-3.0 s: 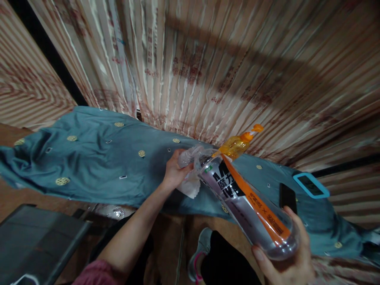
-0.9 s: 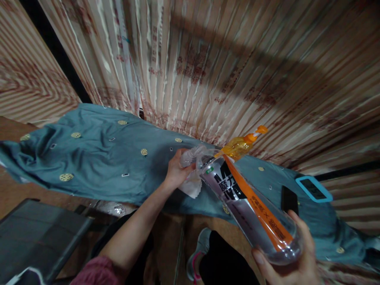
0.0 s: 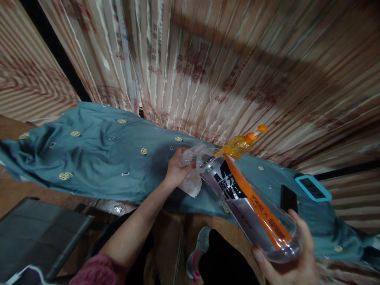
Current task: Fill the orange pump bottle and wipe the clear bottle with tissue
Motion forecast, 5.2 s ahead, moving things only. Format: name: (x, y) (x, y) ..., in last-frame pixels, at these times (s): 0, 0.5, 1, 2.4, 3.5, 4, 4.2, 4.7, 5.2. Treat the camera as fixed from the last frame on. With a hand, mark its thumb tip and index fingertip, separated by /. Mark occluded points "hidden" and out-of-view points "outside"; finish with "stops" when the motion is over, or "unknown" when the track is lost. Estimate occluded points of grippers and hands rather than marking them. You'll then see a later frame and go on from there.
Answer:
right hand: (243, 240)/(294, 216) (244, 241)/(295, 216) (244, 240)/(297, 218) (245, 240)/(296, 219) (244, 239)/(298, 218) (243, 240)/(299, 217) (245, 238)/(299, 215) (247, 239)/(305, 219) (244, 240)/(300, 217)

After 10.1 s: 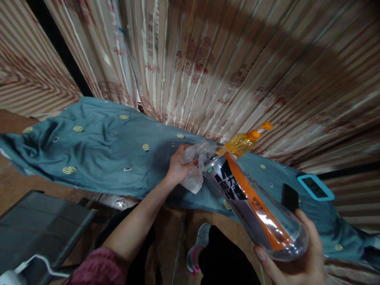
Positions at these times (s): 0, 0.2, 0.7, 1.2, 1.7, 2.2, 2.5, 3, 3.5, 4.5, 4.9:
large clear bottle with silver and orange label: (253, 203) (253, 203) (254, 203) (253, 203) (252, 201) (249, 201) (248, 200) (247, 200) (248, 200) (246, 202) (245, 199)
right hand: (251, 236)/(302, 213) (251, 236)/(301, 211) (251, 240)/(303, 214) (252, 240)/(304, 214) (251, 238)/(298, 211) (250, 240)/(297, 214) (247, 242)/(296, 214) (248, 240)/(294, 211) (248, 238)/(292, 210) (249, 237)/(294, 212) (249, 232)/(293, 209)

